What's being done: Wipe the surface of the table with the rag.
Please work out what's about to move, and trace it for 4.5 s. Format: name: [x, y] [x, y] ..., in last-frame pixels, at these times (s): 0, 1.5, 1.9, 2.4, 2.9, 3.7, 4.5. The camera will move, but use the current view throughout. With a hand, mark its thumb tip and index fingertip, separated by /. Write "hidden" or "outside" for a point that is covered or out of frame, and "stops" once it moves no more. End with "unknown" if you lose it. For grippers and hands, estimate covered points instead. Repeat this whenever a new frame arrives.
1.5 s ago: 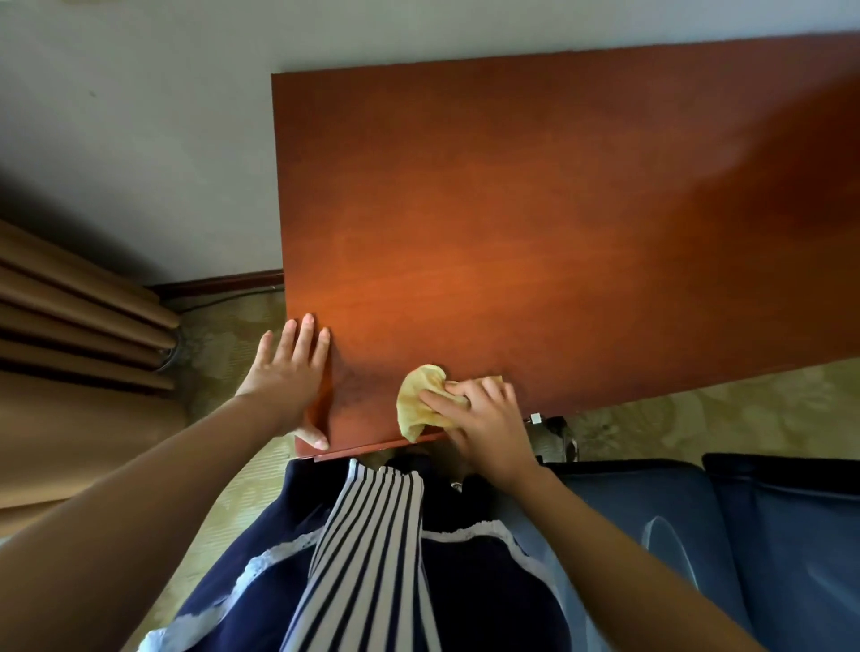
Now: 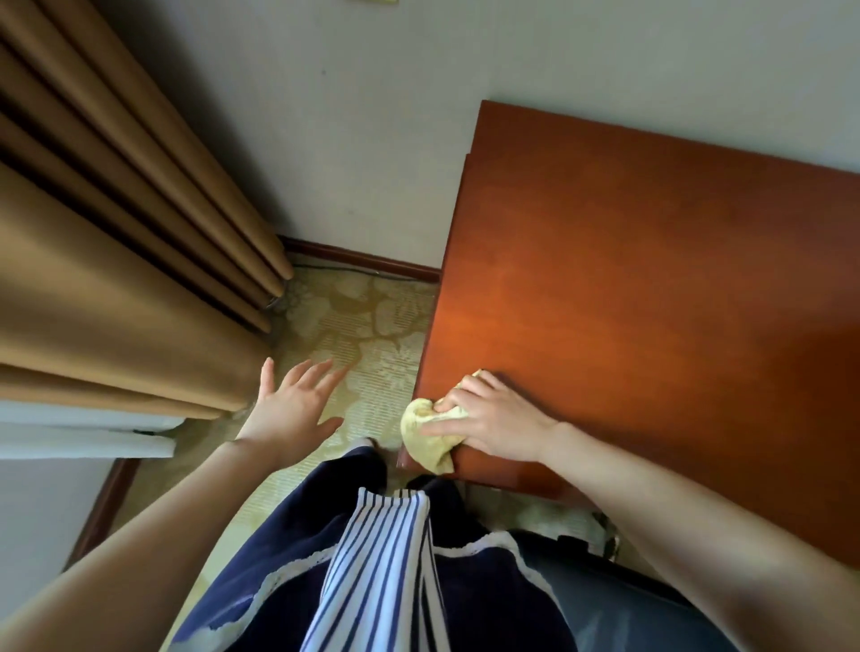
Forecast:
yellow rag: [431, 430] [534, 215] [504, 180] [508, 348] [513, 174] [446, 312] [548, 228]
left hand: [347, 412]/[346, 356] [465, 365]/[450, 252] [463, 364]/[445, 249] [468, 365]/[450, 251] [466, 320]/[434, 255] [432, 365]/[403, 266] [479, 368]/[458, 256]
right hand: [459, 436]/[423, 425] [555, 223]/[539, 196] [507, 198]/[507, 187] [536, 357]/[519, 350] [526, 175]/[523, 164] [463, 336]/[453, 323] [563, 246]/[557, 230]

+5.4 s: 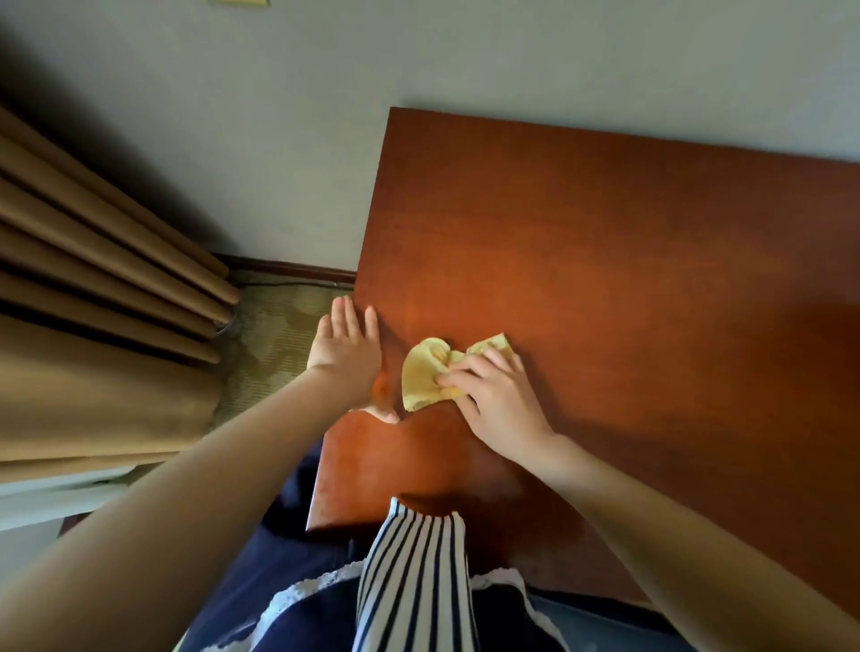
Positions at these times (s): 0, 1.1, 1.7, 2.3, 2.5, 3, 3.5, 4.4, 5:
yellow rag: [437, 371] [534, 194] [482, 307] [567, 398] [584, 320] [584, 213] [522, 350] [662, 286] [621, 259]
left hand: [398, 418]/[363, 301] [454, 372]/[415, 270] [446, 371]/[411, 269] [480, 395]/[460, 278] [479, 398]/[460, 280] [480, 392]/[459, 276] [476, 391]/[457, 275] [508, 402]/[519, 288] [506, 398]/[520, 284]
right hand: [460, 390]/[441, 380] [551, 206]/[541, 189] [497, 336]/[486, 317] [597, 414]/[576, 402] [612, 343]/[594, 323] [593, 227]/[590, 210] [532, 380]/[524, 354] [676, 307]/[671, 285] [623, 281]/[618, 261]

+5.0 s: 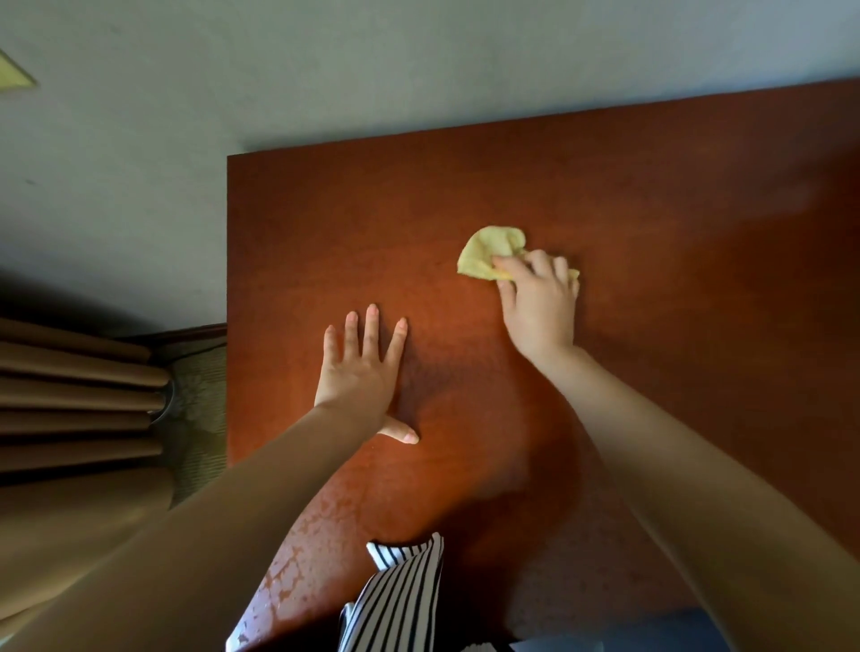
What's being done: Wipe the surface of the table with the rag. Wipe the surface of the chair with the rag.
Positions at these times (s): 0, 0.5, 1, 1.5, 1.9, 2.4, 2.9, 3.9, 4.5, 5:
yellow rag: [497, 255] [432, 446] [456, 320] [417, 154] [272, 144] [234, 273] [248, 521] [588, 546] [261, 642] outside
left hand: [419, 437]/[400, 313] [403, 434]/[404, 312] [351, 388]/[323, 273] [351, 380]/[319, 269] [320, 343]/[298, 261] [247, 427]/[213, 313] [241, 601]/[205, 449] outside/[335, 562] outside/[245, 579] outside
right hand: [505, 279]/[496, 258] [454, 471]/[431, 457] [484, 336]/[462, 317] [426, 165]/[424, 146] [287, 157]/[272, 145] [258, 282]/[237, 273] [264, 536]/[231, 526] [589, 592]/[591, 543] outside/[259, 637] outside

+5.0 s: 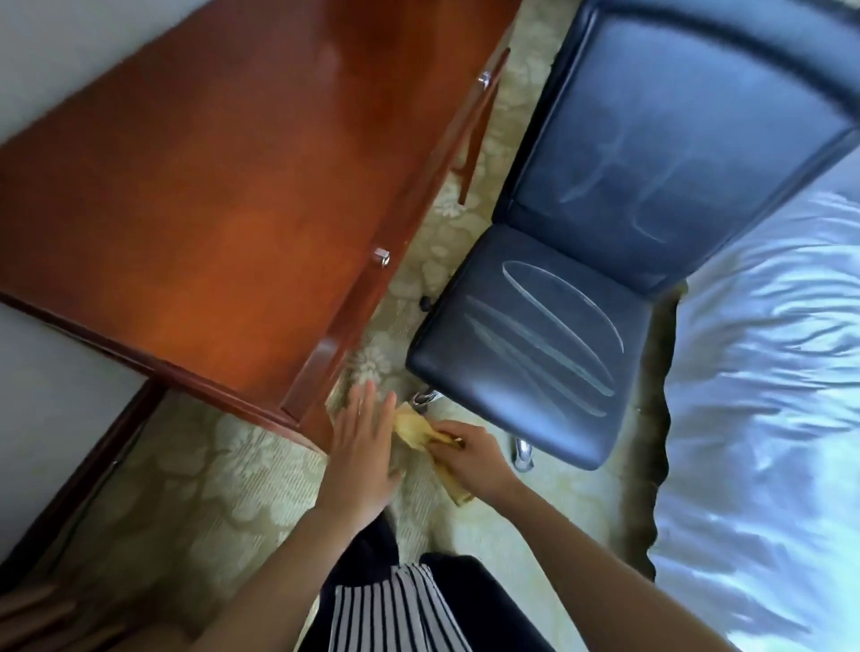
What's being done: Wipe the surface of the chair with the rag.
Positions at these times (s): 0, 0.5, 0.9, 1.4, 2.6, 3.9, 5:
yellow rag: [427, 441] [583, 444] [567, 384] [467, 325] [621, 380] [640, 409] [524, 416]
black leather swivel chair: [537, 343] [537, 343] [537, 343] [552, 355] [540, 354] [539, 361] [539, 364]
left hand: [405, 455]/[386, 380] [492, 430]/[480, 379] [465, 358]/[453, 331] [459, 362]/[453, 339] [474, 372]/[466, 361] [470, 376]/[469, 356] [463, 370]/[464, 350]
right hand: [427, 445]/[418, 430] [585, 446]/[577, 444] [560, 400]/[568, 389] [469, 334]/[468, 324] [623, 397]/[626, 382] [643, 425]/[652, 414] [528, 430]/[528, 418]

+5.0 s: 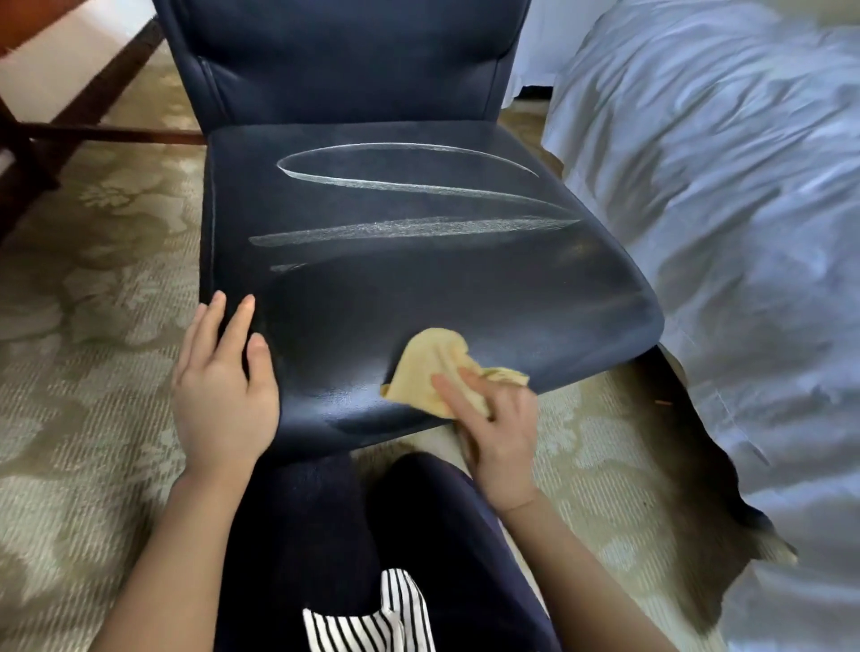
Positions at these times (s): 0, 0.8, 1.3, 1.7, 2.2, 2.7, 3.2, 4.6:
yellow rag: [438, 372] [598, 331] [348, 311] [253, 227] [219, 309] [218, 287] [167, 261] [176, 366]
black leather swivel chair: [417, 262] [418, 269] [424, 270] [404, 261] [361, 254] [346, 257] stops
left hand: [250, 337]/[242, 299] [255, 335]/[248, 294] [258, 333]/[256, 293] [231, 321]/[233, 283] [156, 297]/[162, 288] [232, 417]/[143, 360] [213, 422]/[119, 345] [101, 397]/[149, 316]
right hand: [463, 398]/[448, 368] [587, 367]/[604, 333] [388, 332]/[362, 315] [283, 219]/[258, 209] [259, 316]/[216, 319] [258, 268]/[218, 269] [196, 261]/[175, 252] [210, 435]/[218, 444]

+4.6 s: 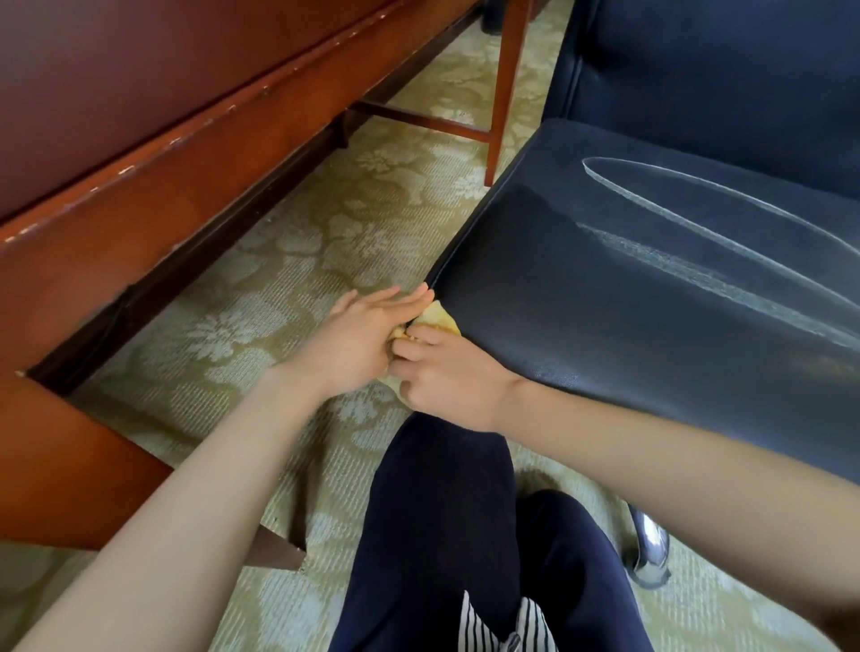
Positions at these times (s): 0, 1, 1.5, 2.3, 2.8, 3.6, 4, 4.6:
yellow rag: [427, 327] [800, 439] outside [856, 378] [731, 417] [853, 330] [669, 357] [824, 440]
black leather swivel chair: [679, 296] [696, 288] [693, 296] [691, 299] [678, 296] [653, 296] stops
left hand: [378, 331]/[431, 279] [706, 355]/[688, 294] [698, 379]/[683, 322] [623, 309]/[609, 254] [654, 308]/[630, 247] [629, 298]/[610, 260] [624, 291]/[611, 261] [611, 303]/[603, 264]
right hand: [431, 396]/[433, 407] [831, 481]/[805, 439] outside outside [759, 446]/[736, 418] outside/[853, 349] [683, 388]/[671, 369] [849, 420]/[840, 393]

